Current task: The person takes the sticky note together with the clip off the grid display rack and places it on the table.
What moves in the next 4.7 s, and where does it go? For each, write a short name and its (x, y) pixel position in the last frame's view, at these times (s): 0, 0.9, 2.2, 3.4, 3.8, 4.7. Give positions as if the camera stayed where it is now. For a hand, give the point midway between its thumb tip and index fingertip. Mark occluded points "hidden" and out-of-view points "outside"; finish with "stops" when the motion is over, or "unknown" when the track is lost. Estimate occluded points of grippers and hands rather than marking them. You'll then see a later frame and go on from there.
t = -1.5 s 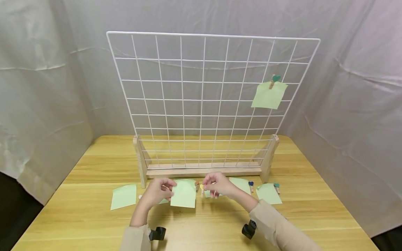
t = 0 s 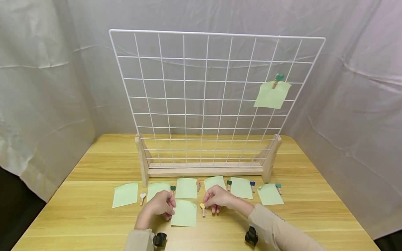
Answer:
left hand: (176, 210) (181, 195) (213, 162) (237, 134) (243, 128) (258, 110)
right hand: (206, 205) (209, 192) (234, 156) (266, 122) (271, 113) (279, 93)

